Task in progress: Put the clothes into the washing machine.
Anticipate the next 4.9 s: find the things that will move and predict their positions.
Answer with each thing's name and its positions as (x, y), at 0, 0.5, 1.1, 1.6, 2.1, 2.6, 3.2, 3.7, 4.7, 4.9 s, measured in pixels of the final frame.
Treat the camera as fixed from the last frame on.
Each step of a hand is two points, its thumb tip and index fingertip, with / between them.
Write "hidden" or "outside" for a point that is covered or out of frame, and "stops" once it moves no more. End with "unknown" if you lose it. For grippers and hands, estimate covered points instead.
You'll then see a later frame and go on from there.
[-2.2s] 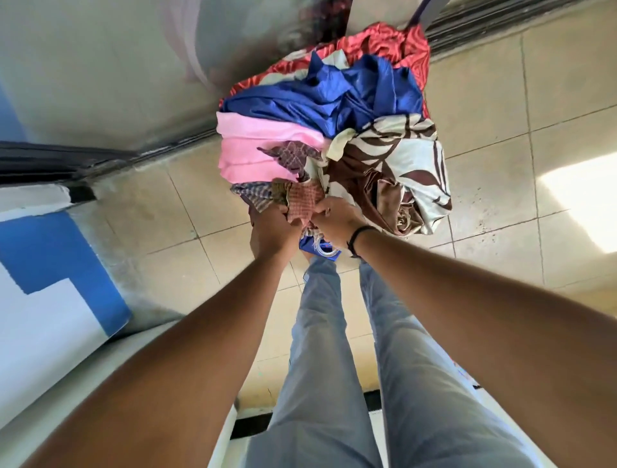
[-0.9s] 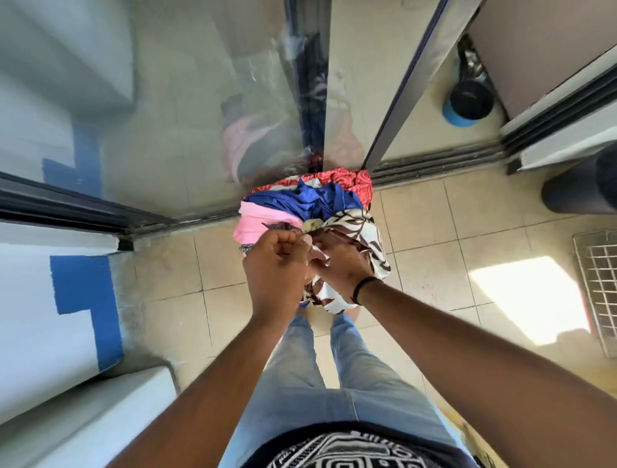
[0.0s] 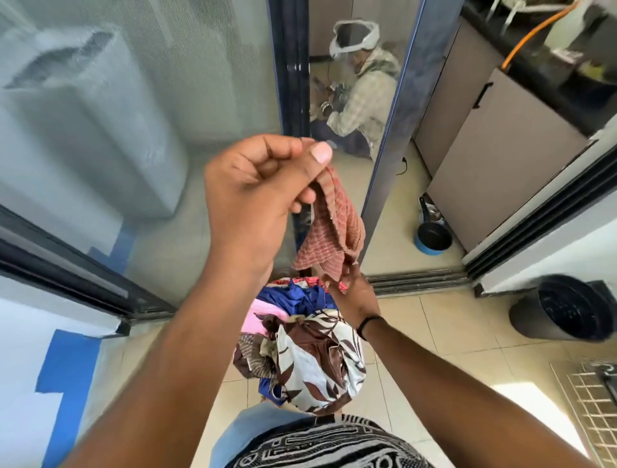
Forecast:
red checked cloth: (331, 227) (343, 240) (205, 302) (13, 460) outside hidden outside outside hidden hidden
left hand: (320, 153)/(315, 153) (358, 160)/(354, 158) (72, 319)/(71, 328) outside unknown
right hand: (327, 281)/(338, 269) (335, 288)/(338, 285) (316, 277)/(310, 275) (109, 338)/(112, 339) outside unknown

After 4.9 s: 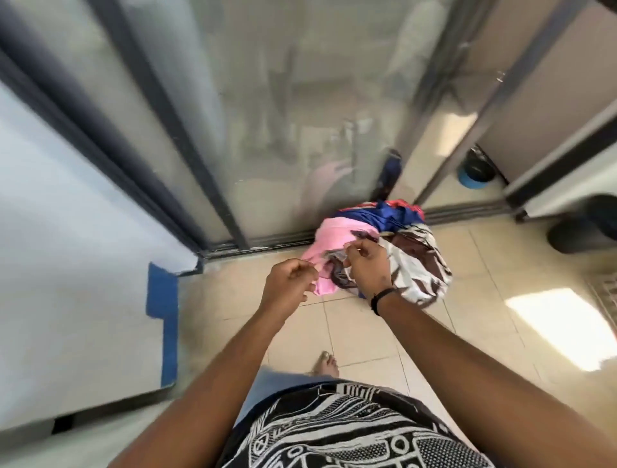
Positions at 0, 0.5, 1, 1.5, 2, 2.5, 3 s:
white and brown leaf-print sheet: (415, 262) (415, 262) (414, 261) (413, 267) (432, 257) (427, 246) (456, 246)
left hand: (317, 270)/(317, 274) (381, 243)/(380, 243) (399, 240)/(394, 236) (397, 255)/(394, 257) (487, 226)/(485, 227) (450, 250)/(449, 204) (478, 217)/(485, 203)
right hand: (348, 249)/(345, 257) (430, 266)/(428, 263) (418, 255)/(428, 260) (410, 265)/(430, 253) (443, 271)/(452, 261) (478, 230)/(476, 230) (537, 161)/(513, 180)

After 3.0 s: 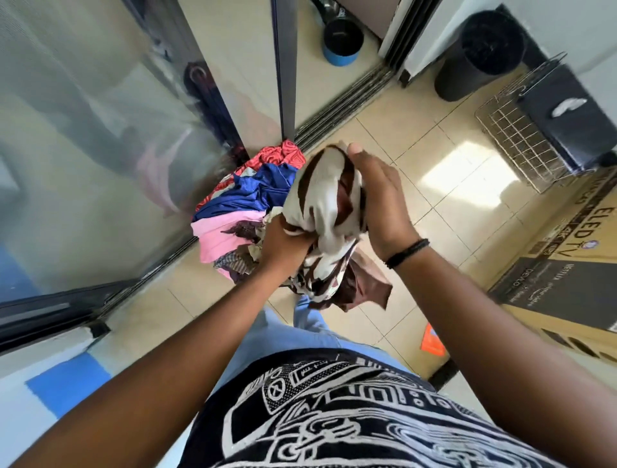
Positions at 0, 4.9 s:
white and brown leaf-print sheet: (330, 222) outside
left hand: (320, 231)/(320, 211) outside
right hand: (351, 146)/(336, 174) outside

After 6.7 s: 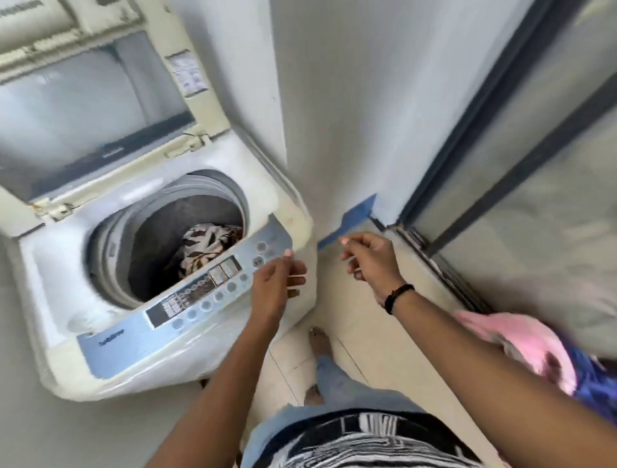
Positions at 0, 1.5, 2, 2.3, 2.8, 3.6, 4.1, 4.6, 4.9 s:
beige buttoned garment: hidden (562, 413) (549, 411) (574, 420) outside outside (596, 361) (364, 313) (295, 239)
left hand: (287, 253)/(303, 272) (553, 418)/(543, 414) (523, 395)/(520, 392) (538, 397)/(530, 400) (599, 410)/(584, 415) (574, 389)/(568, 394) (563, 355)/(555, 336) (350, 268)/(341, 273) (256, 179)/(273, 182)
right hand: (344, 243)/(341, 246) (584, 446)/(585, 442) (560, 437)/(556, 437) (606, 456)/(599, 456) outside outside (605, 326)/outside (389, 254)/(375, 238) (329, 296)/(308, 248)

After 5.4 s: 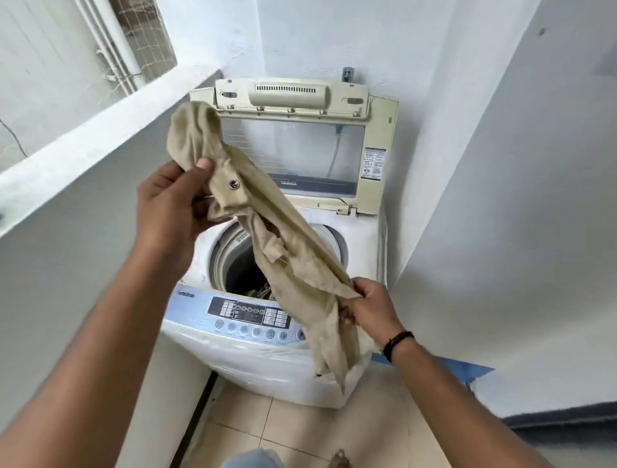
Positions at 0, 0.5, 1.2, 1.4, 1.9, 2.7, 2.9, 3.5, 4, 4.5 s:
beige buttoned garment: (280, 241) (262, 198) (265, 265) (271, 269) (276, 280) hidden hidden hidden hidden hidden
left hand: (211, 168)/(222, 162) (175, 183)/(177, 174) (226, 254)/(220, 262) (239, 255)/(234, 248) (276, 247)/(278, 247) outside outside outside outside outside
right hand: (339, 299)/(338, 301) (345, 214)/(336, 200) (317, 262)/(311, 261) (318, 267)/(312, 257) (327, 251)/(324, 248) outside outside outside outside outside

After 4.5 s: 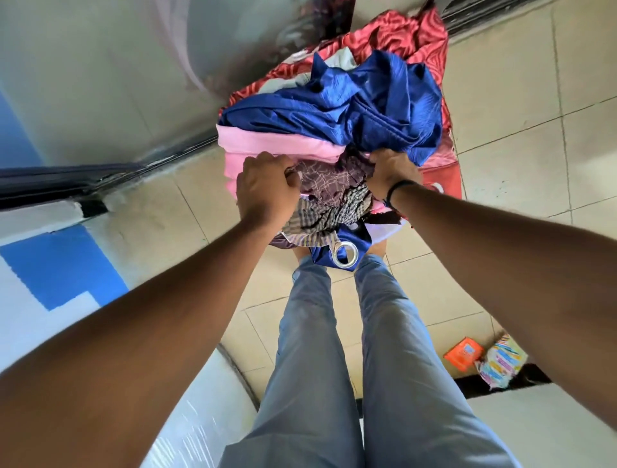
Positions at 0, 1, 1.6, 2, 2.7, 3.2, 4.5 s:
dark maroon plaid cloth: (330, 178) (436, 308) (325, 420) outside outside outside outside
left hand: (292, 167)/(287, 156) (232, 322)/(224, 308) outside unknown
right hand: (378, 174)/(372, 161) outside unknown

